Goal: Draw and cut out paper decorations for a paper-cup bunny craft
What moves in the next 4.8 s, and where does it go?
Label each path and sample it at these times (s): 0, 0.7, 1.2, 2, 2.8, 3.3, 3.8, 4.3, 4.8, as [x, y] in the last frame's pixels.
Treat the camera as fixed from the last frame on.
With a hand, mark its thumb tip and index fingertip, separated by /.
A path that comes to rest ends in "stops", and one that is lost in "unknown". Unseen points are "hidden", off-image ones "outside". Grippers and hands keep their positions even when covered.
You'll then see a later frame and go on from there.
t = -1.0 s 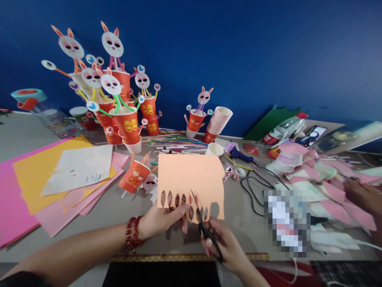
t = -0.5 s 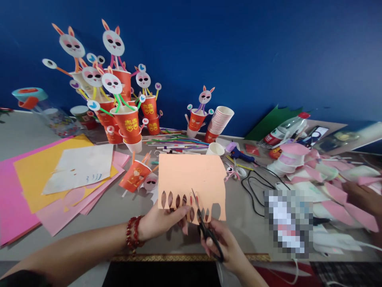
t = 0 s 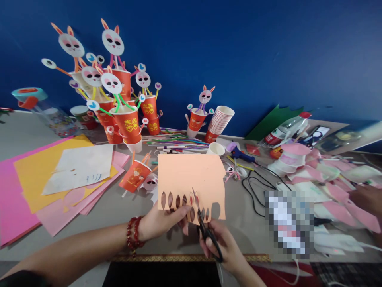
black-handled scissors: [202, 224] [203, 224] [208, 225] [209, 224] [210, 224] [209, 223] [208, 222] stops
left hand: [194, 204]/[187, 231] [185, 207]/[193, 214] [183, 189]/[185, 198] [179, 190]/[183, 190] [179, 192]/[183, 190] [180, 192]/[185, 189] [181, 193]/[186, 192] stops
right hand: [206, 237]/[199, 235] [203, 237]/[203, 235] [213, 237]/[208, 235] [217, 241]/[208, 238] [214, 240]/[208, 242] [214, 239]/[206, 238] unknown

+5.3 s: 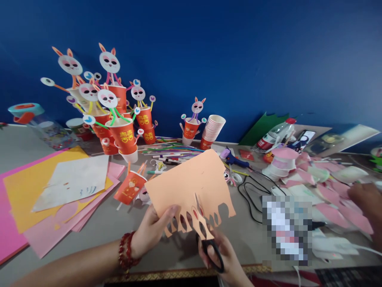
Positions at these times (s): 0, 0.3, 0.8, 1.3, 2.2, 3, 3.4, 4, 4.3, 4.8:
peach paper sheet: [190, 187] [189, 187] [188, 187] [188, 187] [188, 187] [183, 179] [178, 176] [182, 179] [186, 184] [186, 183]
black-handled scissors: [203, 230] [203, 229] [203, 228] [201, 228] [199, 226] [206, 234] [206, 247] [207, 236] [203, 232] [202, 231]
left hand: [176, 205]/[182, 207] [176, 206]/[182, 206] [177, 206]/[184, 206] [176, 206]/[182, 208] [177, 207]/[184, 207] [171, 194]/[178, 203] [168, 191]/[175, 196] [170, 198]/[180, 204] [173, 202]/[179, 207] [174, 200]/[178, 210]
right hand: [208, 247]/[196, 236] [208, 245]/[194, 226] [206, 245]/[194, 230] [205, 245]/[193, 227] [201, 238]/[192, 238] [209, 249]/[208, 250] [209, 265]/[218, 269] [210, 255]/[216, 255] [207, 248]/[205, 249] [205, 247]/[203, 247]

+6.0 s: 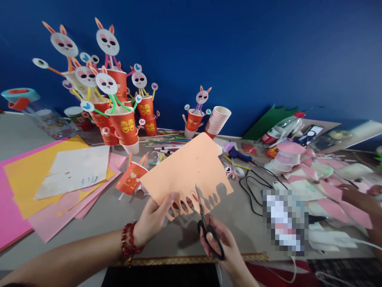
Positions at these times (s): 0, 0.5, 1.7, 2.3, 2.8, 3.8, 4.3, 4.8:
peach paper sheet: [187, 174] [188, 173] [190, 175] [192, 177] [193, 179] [195, 184] [197, 187] [199, 189]
left hand: [176, 192]/[181, 203] [176, 192]/[183, 202] [179, 192]/[187, 205] [180, 192]/[187, 205] [177, 193]/[183, 191] unknown
right hand: [207, 234]/[201, 236] [207, 233]/[205, 238] [208, 235]/[208, 240] [210, 236]/[211, 241] [209, 236]/[212, 240] [208, 239]/[211, 241] [208, 237]/[216, 244] [207, 239]/[212, 241]

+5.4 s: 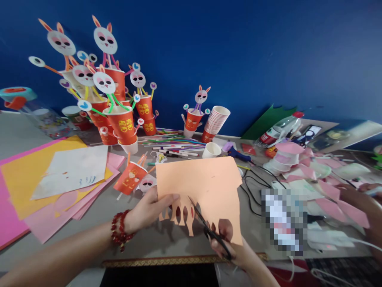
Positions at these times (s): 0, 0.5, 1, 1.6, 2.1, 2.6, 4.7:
peach paper sheet: [199, 192] [195, 187] [197, 191] [199, 192] [199, 192] [200, 193] [190, 173]
left hand: [182, 194]/[181, 210] [182, 194]/[180, 214] [181, 195]/[182, 208] [182, 195]/[180, 207] [182, 195]/[182, 205] [180, 195]/[181, 201] [176, 181]/[176, 184]
right hand: [206, 238]/[219, 249] [205, 237]/[215, 250] [207, 235]/[213, 238] [208, 238]/[214, 241] [205, 240]/[211, 240] [202, 239]/[208, 235] [217, 244]/[216, 243]

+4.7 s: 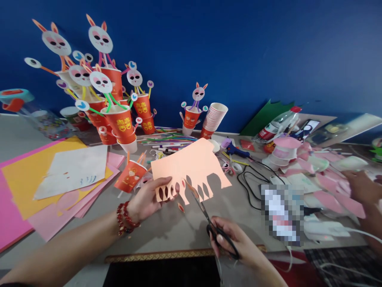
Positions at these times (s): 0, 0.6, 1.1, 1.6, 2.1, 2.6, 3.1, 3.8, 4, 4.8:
peach paper sheet: [189, 169] [188, 169] [184, 168] [187, 173] [186, 172] [190, 175] [190, 177] [191, 178] [191, 177] [189, 175]
black-handled scissors: [208, 219] [207, 225] [218, 232] [208, 220] [214, 224] [204, 219] stops
left hand: [175, 178]/[175, 181] [173, 179]/[176, 179] [172, 178]/[175, 193] [175, 184]/[179, 194] [175, 182]/[177, 202] [177, 187]/[179, 201] [177, 187]/[180, 199] [177, 186]/[177, 207] [178, 185]/[178, 207] [177, 186]/[179, 201]
right hand: [216, 236]/[216, 236] [215, 250]/[215, 243] [227, 257]/[233, 248] [210, 236]/[220, 232] [220, 244]/[227, 237] [203, 234]/[211, 230] [201, 234]/[207, 229] [202, 232]/[208, 227] [201, 232]/[207, 226] [201, 231]/[211, 228]

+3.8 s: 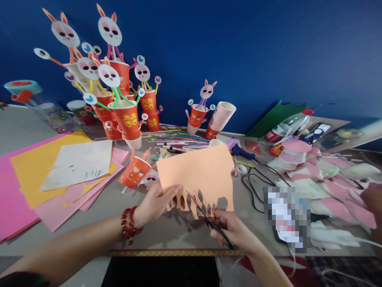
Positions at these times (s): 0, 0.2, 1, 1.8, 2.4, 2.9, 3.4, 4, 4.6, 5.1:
black-handled scissors: [206, 218] [206, 218] [206, 217] [204, 216] [205, 217] [204, 216] [203, 215] [201, 213] stops
right hand: [205, 233]/[211, 228] [205, 233]/[211, 226] [206, 231]/[215, 228] [207, 231]/[208, 227] [210, 232]/[207, 233] [207, 228]/[206, 232] [208, 230]/[201, 227] [205, 227]/[196, 220] [206, 227]/[197, 221] [205, 226]/[194, 223]

